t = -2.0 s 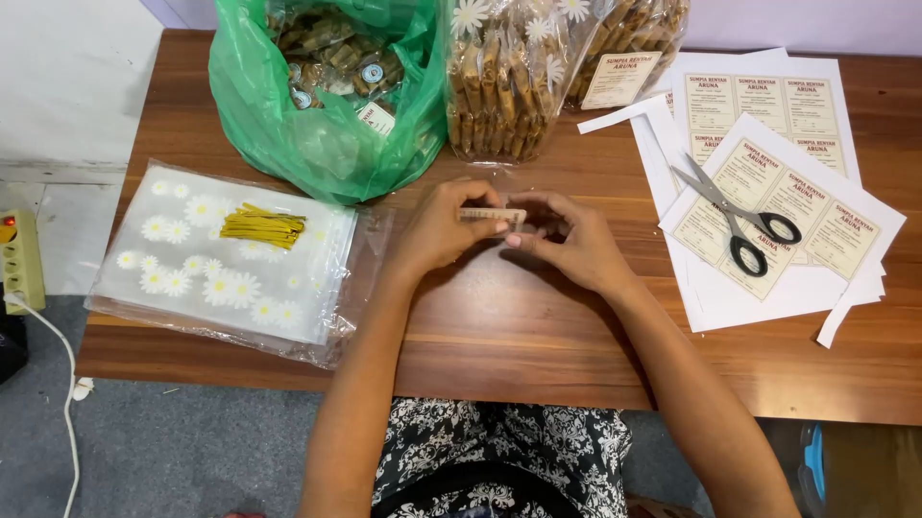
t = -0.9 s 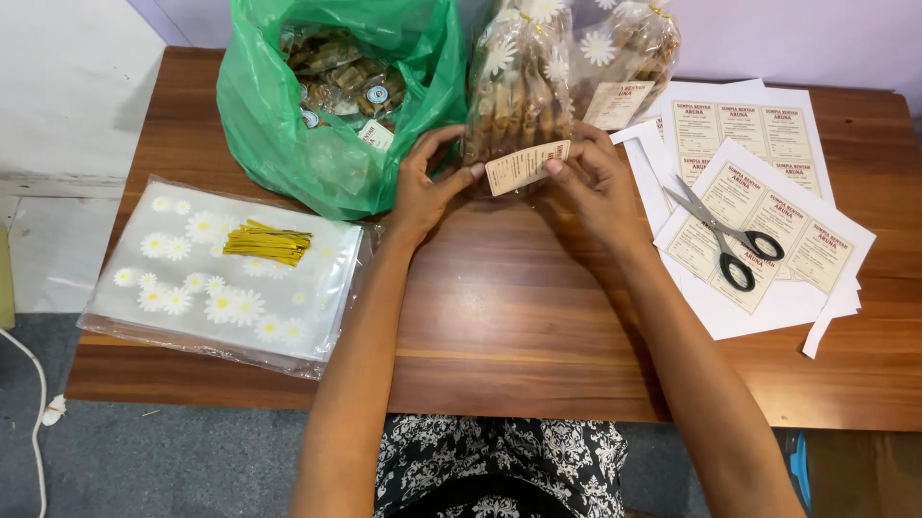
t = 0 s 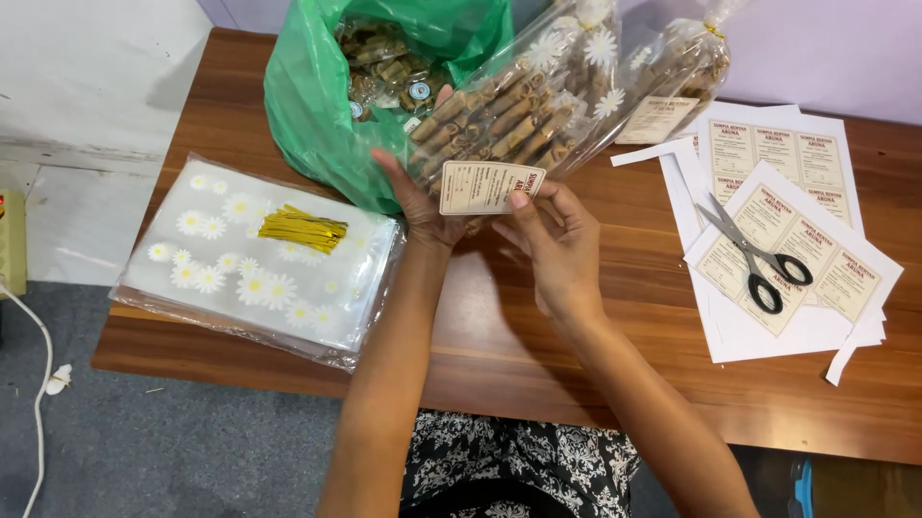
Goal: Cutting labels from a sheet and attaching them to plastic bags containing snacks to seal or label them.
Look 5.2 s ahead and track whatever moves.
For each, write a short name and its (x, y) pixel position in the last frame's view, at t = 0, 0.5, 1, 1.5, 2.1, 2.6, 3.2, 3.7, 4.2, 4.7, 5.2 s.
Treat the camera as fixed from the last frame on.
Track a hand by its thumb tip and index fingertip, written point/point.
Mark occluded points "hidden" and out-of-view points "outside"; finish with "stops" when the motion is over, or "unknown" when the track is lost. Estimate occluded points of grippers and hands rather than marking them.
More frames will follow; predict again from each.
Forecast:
cream printed paper label: (491, 189) (695, 144) (680, 145) (559, 163) (536, 185) (527, 195) (513, 177) (506, 171) (505, 179) (485, 171) (495, 175)
clear daisy-print bag of snack rolls: (507, 118) (493, 140) (512, 166) (514, 170) (516, 174) stops
left hand: (376, 152)/(447, 89) (367, 141)/(468, 95) (396, 129)/(499, 99) (401, 128)/(505, 103) (404, 129)/(506, 105) (415, 129)/(513, 109) (424, 124)/(515, 113) stops
right hand: (516, 198)/(514, 193) (719, 168)/(723, 178) (704, 153)/(713, 153) (597, 159)/(628, 185) (584, 185)/(580, 178) (603, 222)/(578, 201) (599, 212)/(557, 173) (590, 203)/(548, 173) (601, 179)/(552, 184) (575, 189)/(528, 165) (595, 188)/(548, 182)

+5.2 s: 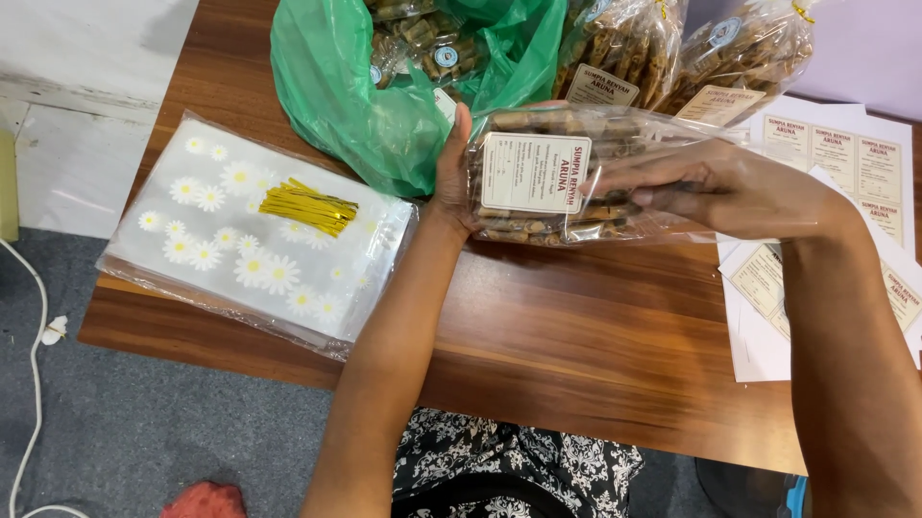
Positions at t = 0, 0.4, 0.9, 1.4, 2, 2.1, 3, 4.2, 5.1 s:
cream printed paper label: (534, 173) (570, 170) (562, 181) (548, 171) (524, 174) (525, 173) (533, 176) (519, 178) (610, 233)
clear daisy-print bag of snack rolls: (566, 173) (567, 169) (568, 171) (568, 170) (566, 170) (566, 169) (574, 170) (568, 152) (640, 178)
left hand: (458, 104)/(560, 108) (464, 103)/(546, 112) (469, 105)/(548, 114) (470, 102)/(547, 115) (464, 104)/(542, 116) (463, 104)/(536, 125) (468, 106)/(538, 131) (441, 100)/(521, 95) (672, 143)/(669, 100)
right hand: (649, 198)/(595, 187) (632, 204)/(620, 185) (642, 205)/(611, 184) (626, 201)/(598, 174) (618, 197)/(566, 180) (620, 202)/(572, 178) (664, 177)/(599, 182) (623, 151)/(646, 102) (766, 138)/(720, 119)

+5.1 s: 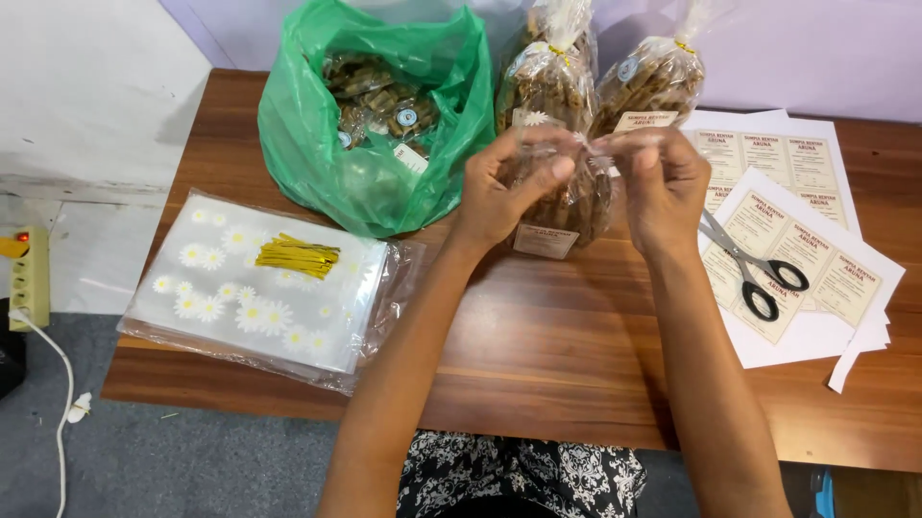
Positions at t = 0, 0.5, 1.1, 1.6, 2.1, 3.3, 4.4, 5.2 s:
cream printed paper label: (545, 242) (567, 237) (572, 241) (580, 238) (570, 228) (583, 231) stops
clear daisy-print bag of snack rolls: (560, 194) (587, 189) (591, 198) (595, 193) (587, 188) (599, 190) (594, 193) (601, 189)
left hand: (574, 163)/(566, 131) (591, 130)/(590, 133) (607, 173)/(598, 155) (619, 155)/(591, 164) (616, 148)/(626, 145) (648, 179)/(637, 139) (641, 161)/(595, 176) (637, 176)/(611, 147)
right hand: (649, 151)/(619, 141) (614, 182)/(599, 156) (628, 149)/(619, 154) (662, 108)/(659, 127) (707, 116)/(695, 84) (643, 139)/(657, 129) (633, 195)/(611, 178) (638, 169)/(634, 143)

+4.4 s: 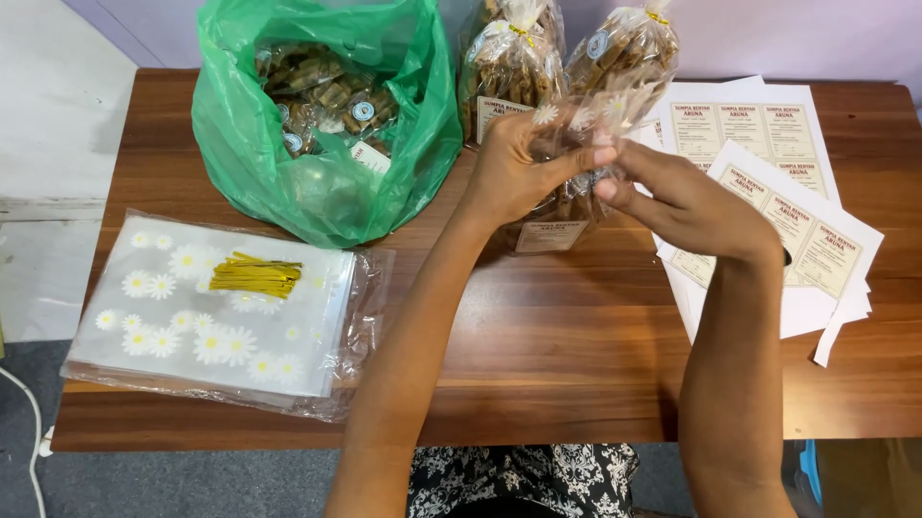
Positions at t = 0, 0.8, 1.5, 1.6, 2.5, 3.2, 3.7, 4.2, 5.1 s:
cream printed paper label: (550, 236) (553, 231) (582, 266) (576, 271) (581, 268) (570, 236) (568, 226) (562, 243) (564, 273)
clear daisy-print bag of snack rolls: (562, 191) (570, 185) (591, 218) (588, 221) (585, 218) (568, 192) (572, 181) (562, 198) (570, 226)
left hand: (609, 155)/(561, 174) (606, 172)/(576, 140) (658, 149)/(632, 163) (650, 144)/(638, 159) (594, 192)/(592, 177) (574, 155)/(569, 138) (595, 128)/(592, 113) (540, 104)/(560, 31) (643, 258)/(635, 185)
right hand: (604, 192)/(579, 172) (608, 160)/(602, 130) (589, 200)/(581, 179) (597, 187)/(583, 191) (621, 168)/(605, 182) (593, 127)/(579, 136) (596, 129)/(580, 138) (586, 153)/(570, 151) (598, 193)/(557, 112)

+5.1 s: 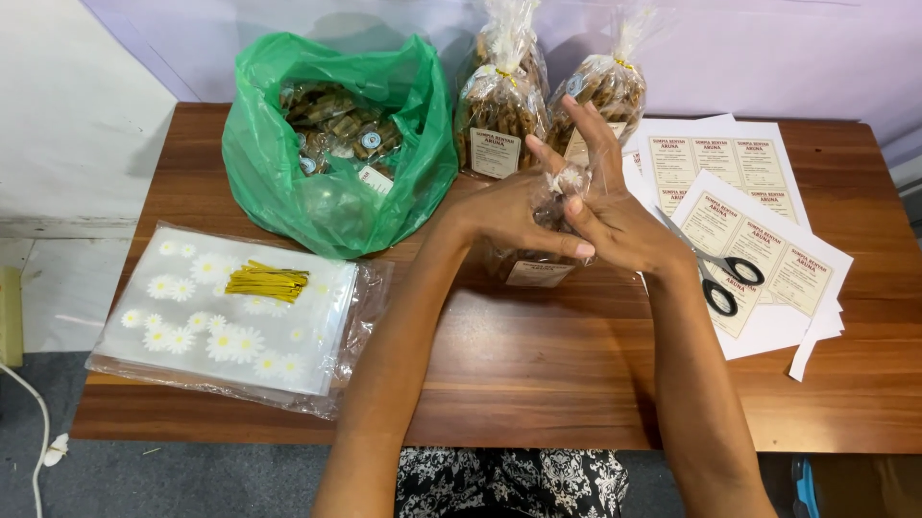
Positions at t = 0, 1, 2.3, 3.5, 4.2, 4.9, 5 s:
cream printed paper label: (539, 273) (547, 284) (540, 301) (534, 290) (543, 282) (561, 284) (566, 286)
clear daisy-print bag of snack rolls: (543, 232) (555, 247) (549, 264) (547, 251) (551, 247) (571, 245) (576, 247)
left hand: (604, 258)/(604, 200) (598, 238)/(602, 235) (614, 248)/(610, 260) (586, 252)/(616, 179) (587, 247)/(572, 212) (576, 241)/(572, 222) (599, 244)/(584, 217)
right hand: (561, 200)/(528, 135) (604, 213)/(606, 192) (585, 210)/(584, 191) (594, 219)/(595, 209) (594, 272)/(577, 207) (593, 261)/(597, 193) (585, 244)/(592, 194)

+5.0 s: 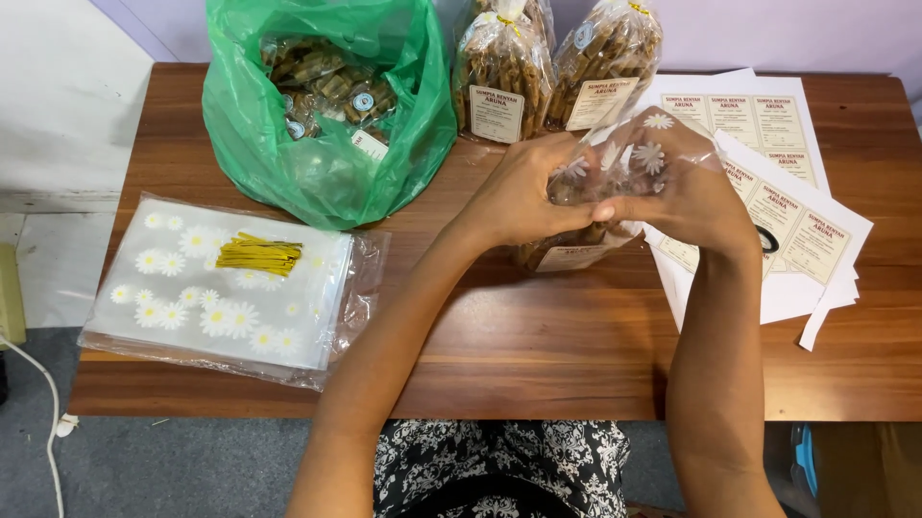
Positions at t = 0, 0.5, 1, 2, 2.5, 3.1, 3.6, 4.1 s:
cream printed paper label: (572, 258) (570, 272) (575, 269) (544, 249) (550, 250) (547, 218) (542, 215) (537, 224)
clear daisy-print bag of snack rolls: (583, 216) (571, 229) (577, 228) (553, 211) (552, 210) (557, 172) (555, 169) (550, 180)
left hand: (609, 213)/(593, 183) (618, 222)/(609, 197) (632, 224)/(612, 200) (596, 196)/(603, 173) (616, 171)/(631, 65) (550, 235)/(545, 76) (559, 188)/(557, 110) (560, 166)/(556, 115)
right hand: (594, 212)/(602, 157) (591, 196)/(619, 158) (609, 194)/(640, 148) (570, 241)/(598, 196) (554, 214)/(578, 219) (546, 142)/(542, 116) (571, 139)/(568, 117) (568, 147)/(584, 118)

